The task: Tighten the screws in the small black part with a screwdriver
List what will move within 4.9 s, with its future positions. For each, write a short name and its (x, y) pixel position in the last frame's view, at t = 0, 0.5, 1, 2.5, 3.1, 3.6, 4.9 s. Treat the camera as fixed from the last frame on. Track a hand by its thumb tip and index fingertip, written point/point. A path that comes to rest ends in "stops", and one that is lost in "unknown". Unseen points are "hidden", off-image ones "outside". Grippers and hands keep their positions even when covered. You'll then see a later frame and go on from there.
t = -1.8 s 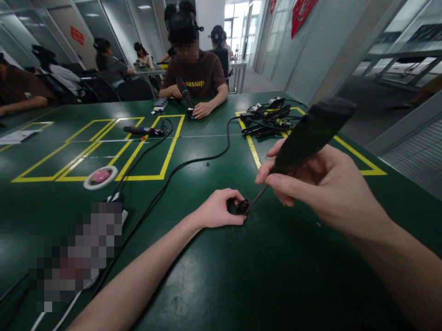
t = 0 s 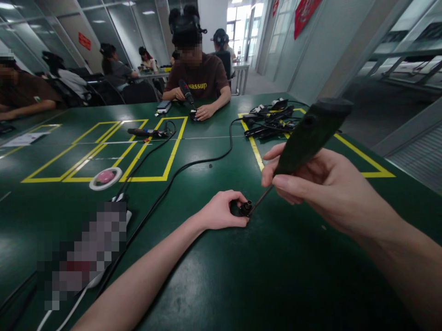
green-handled screwdriver: (300, 147) (292, 147) (288, 148) (292, 149) (291, 149) (284, 150) (293, 152)
right hand: (267, 178)/(267, 162) (261, 182)/(263, 160) (263, 184)/(262, 165) (266, 184)/(262, 179) (256, 182)/(271, 177) (258, 180)/(269, 187) (264, 186)/(254, 173)

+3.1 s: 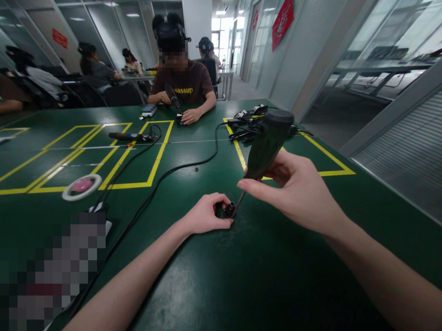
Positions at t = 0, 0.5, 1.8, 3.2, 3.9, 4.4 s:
green-handled screwdriver: (263, 154) (258, 154) (266, 155) (261, 154) (261, 155) (255, 156)
right hand: (234, 185)/(248, 180) (236, 182)/(246, 189) (243, 188)/(233, 176) (239, 189)/(235, 174) (241, 191)/(241, 179) (235, 193)/(247, 199)

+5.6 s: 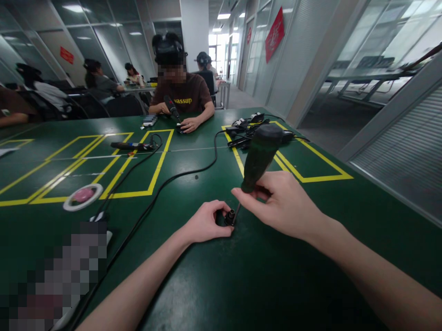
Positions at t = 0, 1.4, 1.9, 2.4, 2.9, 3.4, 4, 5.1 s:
green-handled screwdriver: (257, 165) (270, 168) (259, 167) stops
right hand: (234, 191)/(257, 203) (232, 194)/(261, 206) (231, 197)/(244, 203) (233, 197)/(242, 202) (230, 196)/(255, 211) (236, 197)/(248, 204) (231, 198)/(252, 211) (228, 198)/(255, 211)

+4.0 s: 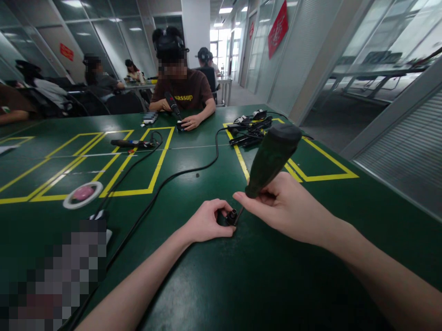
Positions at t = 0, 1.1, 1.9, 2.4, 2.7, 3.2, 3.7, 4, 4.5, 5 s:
right hand: (233, 197)/(255, 211) (230, 197)/(259, 210) (233, 195)/(258, 209) (233, 195)/(257, 209) (232, 195)/(262, 211) (239, 199)/(252, 212) (231, 192)/(271, 216) (238, 197)/(265, 214) (232, 196)/(263, 215) (237, 197)/(262, 213)

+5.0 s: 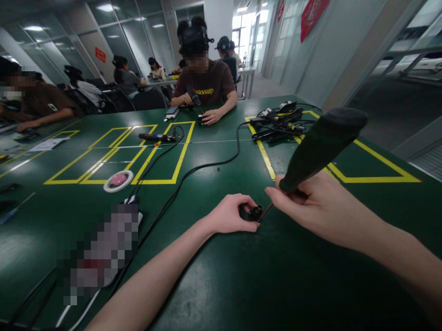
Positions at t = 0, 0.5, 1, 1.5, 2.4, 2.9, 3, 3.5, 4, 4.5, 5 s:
green-handled screwdriver: (313, 154) (314, 154) (310, 152) (307, 154) (305, 155) (301, 153) (302, 153) (306, 152) (305, 154) (301, 152) (300, 152)
right hand: (267, 191)/(294, 209) (268, 193)/(284, 209) (262, 190)/(295, 211) (265, 192)/(295, 211) (266, 196)/(279, 204) (269, 193)/(274, 188) (269, 193)/(273, 187) (270, 191)/(268, 188) (270, 195)/(267, 184) (271, 193)/(267, 176) (270, 194)/(265, 176)

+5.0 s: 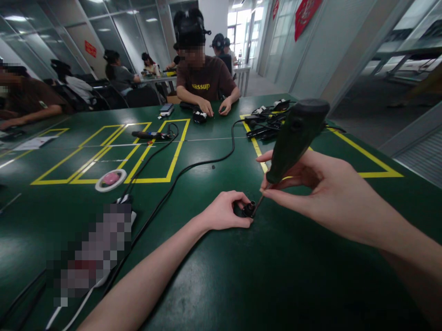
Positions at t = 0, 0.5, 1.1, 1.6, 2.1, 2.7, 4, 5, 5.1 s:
green-handled screwdriver: (290, 148) (297, 150) (300, 148) (304, 148) (329, 155) (302, 145) hidden (316, 149) (320, 148)
right hand: (262, 189)/(257, 172) (264, 192)/(265, 179) (265, 191)/(260, 171) (264, 188)/(265, 181) (262, 183)/(282, 194) (264, 183)/(270, 178) unknown

